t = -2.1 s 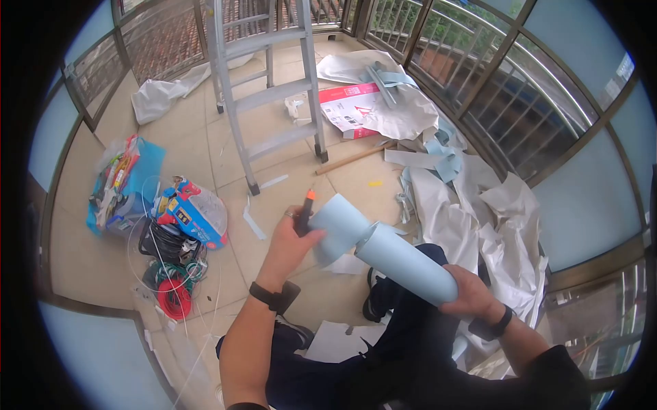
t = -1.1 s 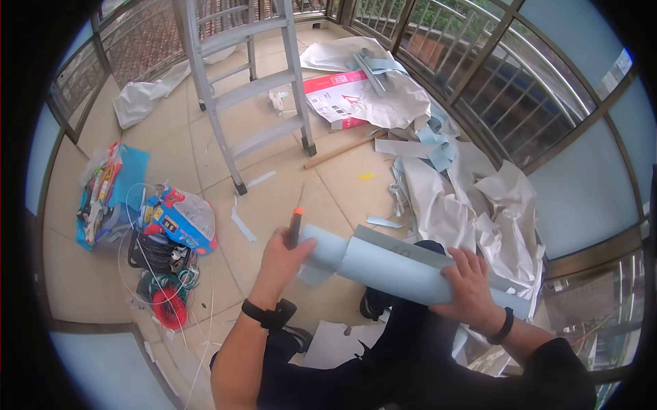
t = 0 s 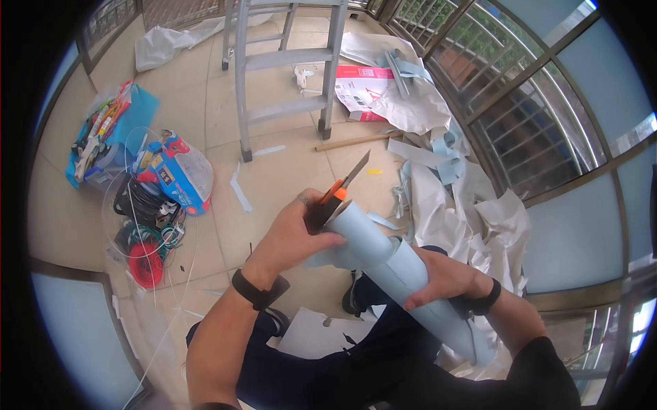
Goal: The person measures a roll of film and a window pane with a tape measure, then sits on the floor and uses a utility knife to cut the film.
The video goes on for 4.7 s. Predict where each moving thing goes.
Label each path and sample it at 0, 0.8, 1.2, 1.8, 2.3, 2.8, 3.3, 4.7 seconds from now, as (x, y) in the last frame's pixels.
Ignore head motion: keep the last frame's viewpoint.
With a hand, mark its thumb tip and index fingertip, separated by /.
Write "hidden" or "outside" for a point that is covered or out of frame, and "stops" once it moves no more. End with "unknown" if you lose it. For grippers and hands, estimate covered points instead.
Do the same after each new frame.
light blue film roll: (406, 279) (405, 292) (402, 295) (447, 260) (439, 259) (448, 273) (442, 295) (432, 302)
orange and black utility knife: (332, 201) (338, 206) (343, 209) (213, 184) (251, 220) (316, 274) (417, 287) (398, 297)
left hand: (340, 242)/(332, 210) (347, 257)/(348, 215) (349, 259)/(350, 215) (216, 203)/(204, 180) unknown
right hand: (406, 310)/(394, 261) (433, 243)/(397, 262) (414, 324)/(382, 301) (448, 269)/(439, 248) (441, 261)/(429, 248) (453, 294)/(450, 263) (442, 311)/(450, 284) (433, 320)/(433, 290)

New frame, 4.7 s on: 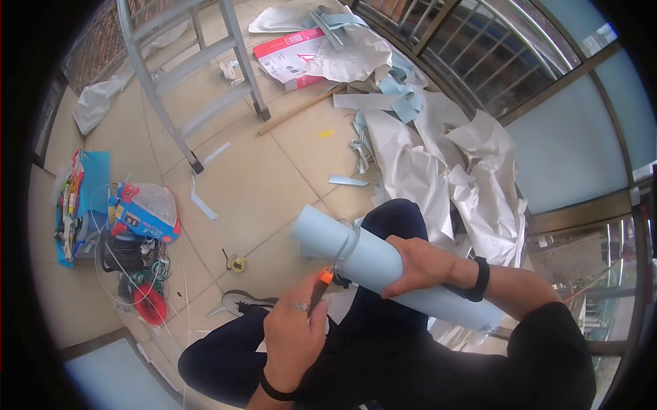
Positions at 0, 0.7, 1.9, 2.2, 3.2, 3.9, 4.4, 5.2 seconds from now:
light blue film roll: (390, 270) (390, 266) (386, 270) (386, 275) (386, 275) (374, 270) (386, 279) (376, 270)
orange and black utility knife: (321, 284) (310, 281) (337, 250) (362, 268) (407, 239) (314, 249) (311, 248) (409, 270)
left hand: (323, 302)/(315, 276) (316, 297)/(307, 267) (360, 261)/(335, 247) (371, 271)/(346, 247) (424, 258)/(405, 256) (351, 258)/(318, 235) (346, 254)/(312, 242) (411, 283)/(397, 274)
right hand: (387, 295)/(385, 257) (385, 288)/(384, 252) (443, 120)/(399, 127) (423, 127)/(385, 129) (383, 145)/(377, 148) (344, 180)/(345, 170) (362, 218)/(363, 218) (357, 213)/(356, 229)

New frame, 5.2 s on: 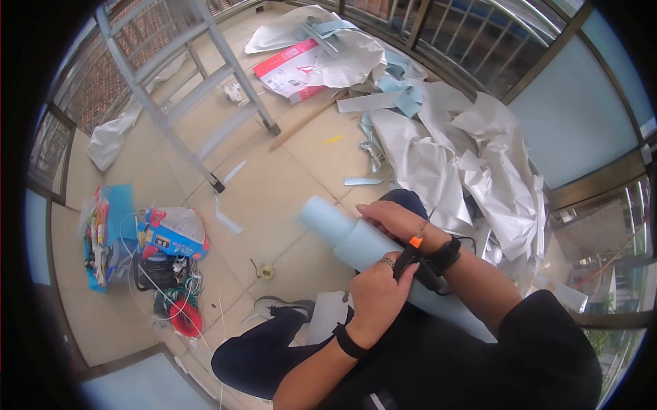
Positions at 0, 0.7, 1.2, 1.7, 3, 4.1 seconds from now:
light blue film roll: (385, 258) (371, 267) (376, 260) (391, 252) (393, 250) (374, 261)
orange and black utility knife: (410, 253) (300, 289) (328, 269) (333, 247) (328, 275) (326, 289)
left hand: (413, 266)/(400, 258) (306, 296)/(293, 278) (357, 276)/(333, 256) (366, 260)/(344, 243) (327, 289)/(315, 265) (322, 306)/(316, 290)
right hand: (359, 207)/(363, 222) (357, 288)/(363, 251) (369, 286)/(361, 243) (387, 279)/(388, 240) (380, 275)/(379, 231) (369, 286)/(366, 241)

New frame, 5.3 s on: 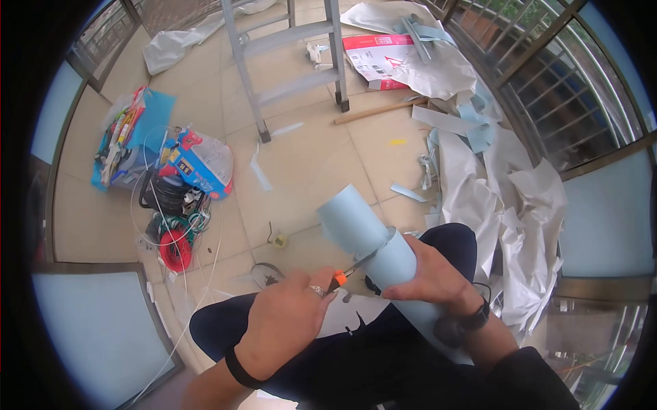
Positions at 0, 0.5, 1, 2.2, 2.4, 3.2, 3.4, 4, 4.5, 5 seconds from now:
light blue film roll: (393, 266) (384, 273) (404, 271) (412, 272) (413, 272) (392, 265) (407, 256) (421, 243) (441, 228) (441, 230)
orange and black utility knife: (335, 283) (325, 291) (293, 291) (336, 301) (346, 295) (300, 293) (340, 286) (374, 239) (370, 225) (370, 230)
left hand: (326, 299)/(326, 274) (321, 303)/(322, 281) (289, 298)/(288, 276) (326, 310)/(331, 285) (331, 306)/(341, 280) (303, 303)/(298, 282) (338, 300)/(332, 278) (399, 249)/(378, 228) (388, 228)/(374, 215) (386, 236)/(373, 221)
right hand: (385, 294)/(387, 243) (382, 305)/(375, 259) (401, 303)/(386, 248) (425, 312)/(387, 259) (424, 313)/(387, 260) (386, 299)/(391, 245) (397, 286)/(416, 233) (408, 269)/(427, 217) (401, 230)/(419, 184) (402, 238)/(410, 197)

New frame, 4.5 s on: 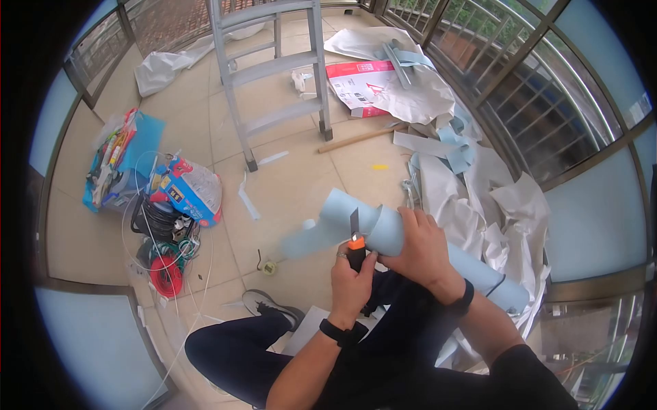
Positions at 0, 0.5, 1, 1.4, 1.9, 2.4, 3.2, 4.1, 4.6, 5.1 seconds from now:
light blue film roll: (421, 249) (421, 251) (416, 258) (422, 261) (422, 260) (420, 255) (419, 251) (419, 261) stops
orange and black utility knife: (355, 250) (355, 255) (343, 276) (357, 272) (359, 274) (323, 288) (341, 306) (361, 275) (357, 289) (342, 324)
left hand: (372, 252)/(358, 241) (370, 260)/(357, 247) (340, 290)/(335, 251) (353, 280)/(353, 246) (353, 284)/(356, 252) (320, 316)/(323, 280) (337, 322)/(341, 290) (362, 294)/(365, 251) (352, 310)/(357, 268) (339, 335)/(340, 305)
right hand: (384, 253)/(399, 211) (385, 261)/(391, 223) (382, 264)/(387, 230) (385, 263)/(390, 232) (386, 267)/(390, 229) (390, 257)/(397, 225) (392, 252)/(400, 216) (389, 264)/(395, 231) (386, 273)/(391, 237) (384, 267)/(390, 232)

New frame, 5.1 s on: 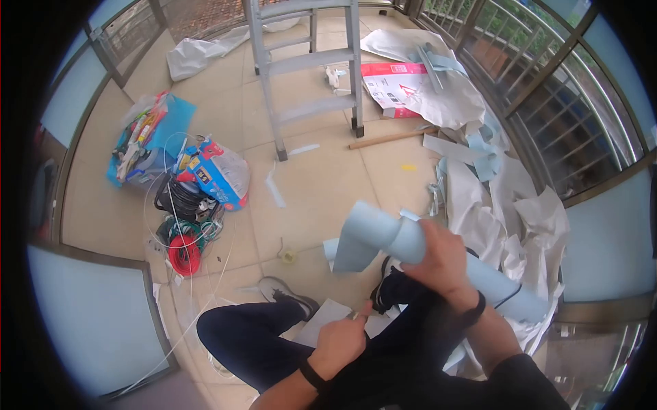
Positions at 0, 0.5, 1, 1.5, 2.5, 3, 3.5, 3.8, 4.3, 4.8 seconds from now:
light blue film roll: (441, 258) (447, 251) (446, 257) (437, 261) (447, 263) (443, 278) (441, 277) (442, 278) (440, 277) (445, 264)
orange and black utility knife: (359, 315) (340, 226) (344, 207) (345, 203) (365, 210) (359, 268) (377, 285) (384, 286) (373, 304) (389, 282)
left hand: (354, 326)/(360, 296) (356, 235)/(346, 213) (372, 216)/(352, 201) (373, 225)/(356, 204) (372, 243)/(376, 208) (356, 279)/(353, 245) (372, 307)/(384, 269) (381, 311)/(390, 270) (368, 327)/(376, 295) (377, 306)/(396, 265)
right hand: (408, 262)/(417, 227) (418, 257)/(431, 213) (413, 260)/(431, 221) (440, 267)/(425, 246) (432, 276)/(444, 243) (410, 285)/(427, 250) (416, 286)/(434, 251) (416, 281)/(433, 250) (418, 286)/(434, 249) (426, 279)/(448, 243)

